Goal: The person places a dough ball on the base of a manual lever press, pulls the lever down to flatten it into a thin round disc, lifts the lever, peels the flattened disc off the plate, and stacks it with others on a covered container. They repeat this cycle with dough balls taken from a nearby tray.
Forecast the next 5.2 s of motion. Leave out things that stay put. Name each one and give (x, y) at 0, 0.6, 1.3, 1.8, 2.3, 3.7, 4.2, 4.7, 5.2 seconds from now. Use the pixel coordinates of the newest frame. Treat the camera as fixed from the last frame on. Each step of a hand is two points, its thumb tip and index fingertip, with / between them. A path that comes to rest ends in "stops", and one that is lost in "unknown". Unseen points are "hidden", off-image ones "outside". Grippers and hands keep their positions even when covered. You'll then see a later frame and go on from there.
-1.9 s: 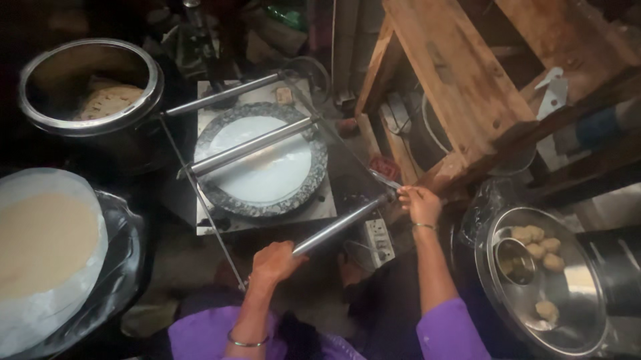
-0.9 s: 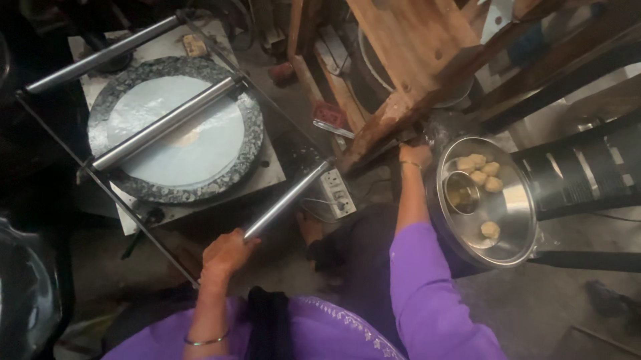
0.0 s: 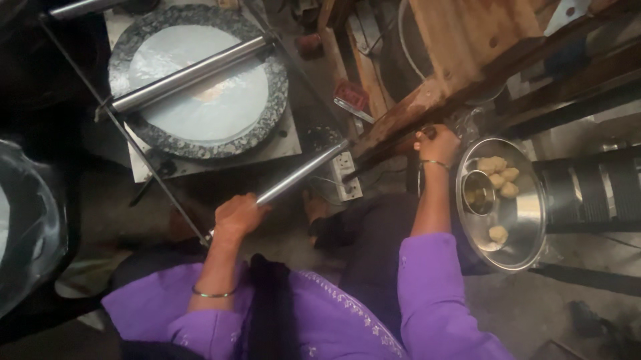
dark wooden stick: (389, 155) (380, 154) (383, 153) (382, 150) (385, 152) (400, 154) (402, 146) (398, 142) (399, 141)
right hand: (418, 133)/(424, 131) (409, 134)/(415, 131) (411, 134)/(421, 132) (409, 131)/(417, 129) (413, 134)/(421, 131) (431, 138)/(440, 137) (428, 125)/(447, 122) (427, 124)/(446, 121) (434, 123)/(453, 121)

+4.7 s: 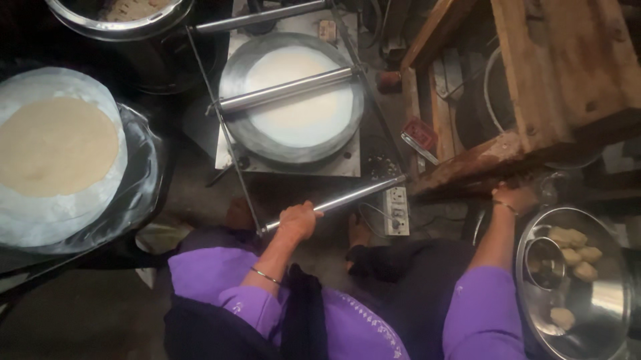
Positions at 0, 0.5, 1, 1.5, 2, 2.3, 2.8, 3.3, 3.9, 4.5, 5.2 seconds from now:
steel roller lever frame: (286, 89) (286, 88) (284, 88) (279, 84) (273, 83) (274, 81) (274, 81) (282, 81) stops
left hand: (321, 213)/(308, 212) (324, 210)/(310, 208) (327, 208)/(314, 206) (230, 144)/(222, 147) (214, 164)/(209, 160) (220, 148)/(220, 148) (221, 148)/(222, 149) (245, 127)/(237, 114) (261, 119)/(253, 108) (277, 126)/(271, 116) (287, 128)/(285, 121)
right hand: (497, 178)/(520, 179) (506, 179)/(528, 181) (382, 188)/(388, 169) (344, 198)/(345, 193) (340, 193)/(341, 188) (342, 192)/(341, 187) (341, 194)/(340, 189) (348, 122)/(348, 127) (346, 86)/(348, 93) (343, 98)/(344, 104) (343, 91)/(352, 94)

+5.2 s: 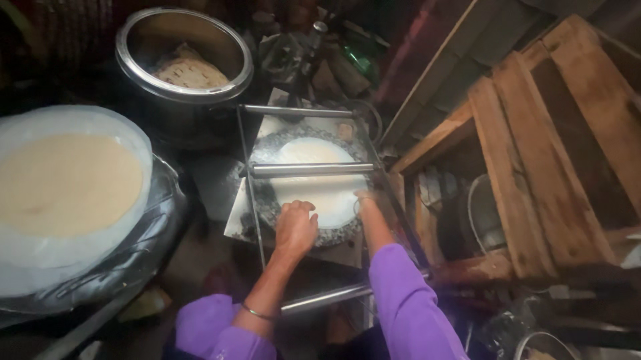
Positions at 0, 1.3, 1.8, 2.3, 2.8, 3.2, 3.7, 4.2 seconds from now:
round translucent plastic sheet: (317, 184) (321, 221) (322, 218) (320, 217) (322, 219) (342, 220) (373, 221) (333, 225)
round translucent plastic sheet: (317, 186) (320, 220) (318, 219) (330, 224) (337, 222) (357, 224) (438, 223) (528, 160)
piece of roti dough: (314, 182) (322, 218) (320, 216) (319, 216) (324, 217) (342, 220) (430, 211) (509, 146)
left hand: (315, 216)/(312, 209) (354, 242)/(347, 242) (353, 237)/(344, 238) (337, 228)/(334, 232) (346, 233)/(343, 235) (356, 224)/(357, 229) (336, 221)/(340, 218) (290, 208)/(289, 212)
right hand: (355, 188)/(361, 192) (365, 233)/(360, 236) (362, 231)/(355, 232) (363, 235)/(357, 232) (359, 231)/(353, 230) (378, 232)/(372, 222) (462, 235)/(447, 222) (565, 157)/(556, 137)

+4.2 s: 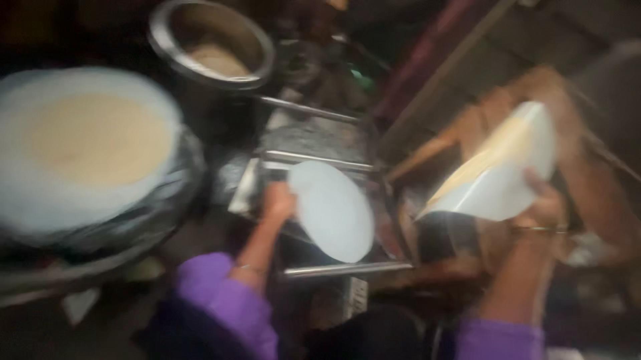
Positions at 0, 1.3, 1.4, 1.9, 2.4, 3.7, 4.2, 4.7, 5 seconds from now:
round translucent plastic sheet: (332, 211) (342, 208) (340, 214) (315, 210) (305, 187) (308, 172) stops
round translucent plastic sheet: (501, 170) (86, 142) stops
piece of roti dough: (488, 155) (93, 136) stops
left hand: (295, 193)/(293, 196) (304, 194)/(298, 195) (303, 200)/(298, 203) (287, 194)/(286, 188) (293, 190)/(285, 193) (296, 192)/(281, 181) (336, 306)/(344, 288) outside/(256, 350) outside
right hand: (529, 170)/(523, 155) (393, 233)/(390, 237) (390, 238)/(382, 244) (352, 229)/(361, 213) (353, 184)/(351, 191) (373, 236)/(372, 233) (350, 283)/(348, 280) (350, 276)/(348, 274) (345, 284)/(344, 282)

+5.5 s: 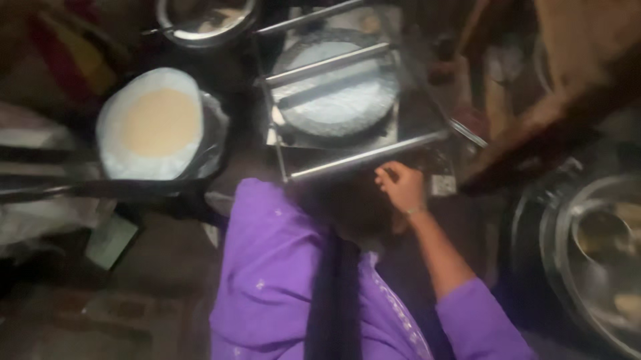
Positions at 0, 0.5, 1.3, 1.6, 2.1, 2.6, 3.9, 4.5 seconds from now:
round translucent plastic sheet: (153, 124) (153, 124) (153, 124) (153, 124) (153, 124) (160, 128) (114, 129) (131, 141)
piece of roti dough: (160, 123) (160, 123) (160, 123) (160, 123) (160, 123) (167, 124) (130, 127) (144, 136)
stack of round plastic sheets: (150, 127) (150, 127) (150, 127) (150, 127) (150, 127) (150, 127) (150, 127) (182, 114)
left hand: (223, 250)/(229, 231) (242, 98)/(241, 92) (197, 141)/(214, 124) (200, 139)/(216, 125) (190, 141)/(202, 127) (198, 126)/(205, 118) (150, 112)/(150, 117) (158, 123)/(160, 126)
right hand: (379, 170)/(380, 170) (377, 176)/(376, 173) (347, 175)/(348, 171) (253, 127)/(254, 122) (196, 98)/(199, 88) (196, 89)/(199, 83) (154, 99)/(155, 104) (181, 81)/(194, 77)

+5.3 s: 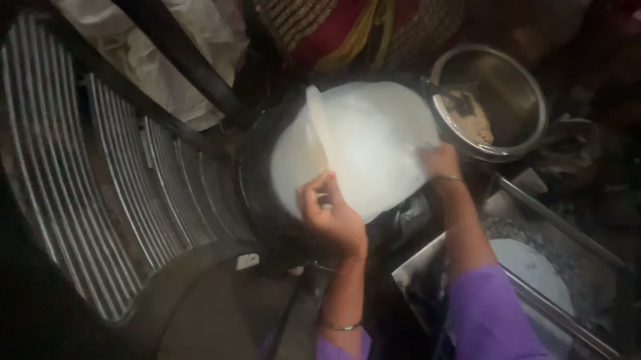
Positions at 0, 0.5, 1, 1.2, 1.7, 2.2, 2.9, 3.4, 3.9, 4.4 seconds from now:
round translucent plastic sheet: (301, 155) (288, 151) (359, 161) (358, 175) (343, 204) (343, 204) (343, 204) hidden hidden hidden
piece of roti dough: (303, 155) (297, 151) (364, 153) (361, 167) (339, 188) (339, 188) (339, 188) hidden hidden hidden
stack of round plastic sheets: (366, 150) (501, 183) outside outside outside outside outside hidden outside outside
left hand: (332, 174)/(332, 176) (342, 179)/(345, 175) (394, 201)/(396, 198) (369, 199)/(369, 197) outside outside outside outside outside outside
right hand: (420, 151)/(421, 150) (573, 245)/(569, 237) outside outside outside outside outside unknown

